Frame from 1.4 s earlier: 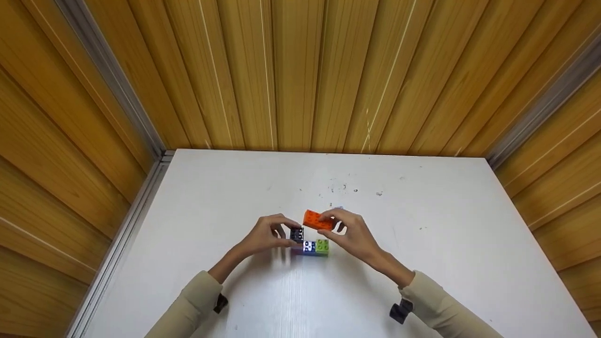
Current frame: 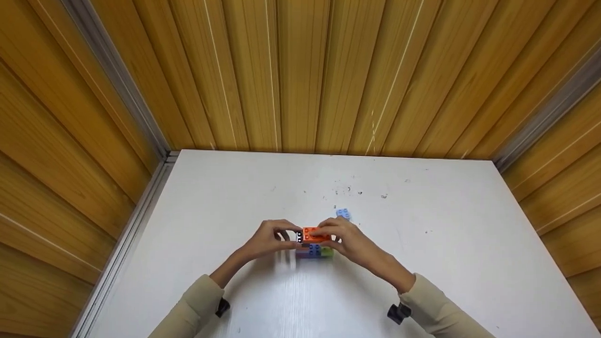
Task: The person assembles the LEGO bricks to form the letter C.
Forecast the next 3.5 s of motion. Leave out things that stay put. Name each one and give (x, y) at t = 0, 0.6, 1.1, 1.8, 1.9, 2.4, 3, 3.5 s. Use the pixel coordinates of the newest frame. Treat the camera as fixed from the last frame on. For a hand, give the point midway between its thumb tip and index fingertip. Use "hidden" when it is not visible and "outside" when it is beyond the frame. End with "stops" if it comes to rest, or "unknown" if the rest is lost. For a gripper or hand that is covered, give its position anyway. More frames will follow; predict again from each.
small light blue LEGO brick: (343, 214) (343, 214) (343, 214) (343, 214) (344, 216) (348, 230) (354, 241) (349, 242)
right hand: (321, 243) (322, 245) (338, 225) (349, 216) (347, 219) (349, 231) (354, 244) (351, 244)

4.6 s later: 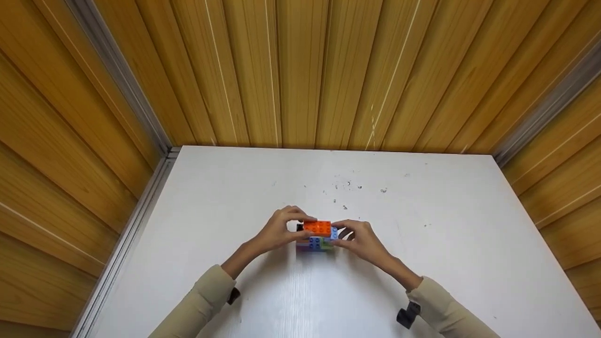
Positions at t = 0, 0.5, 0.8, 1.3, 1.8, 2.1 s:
multicolored LEGO assembly: (314, 242) (314, 242) (314, 241) (315, 243) (314, 249) (315, 258)
left hand: (321, 231) (320, 231) (320, 231) (318, 232) (309, 239) (310, 242)

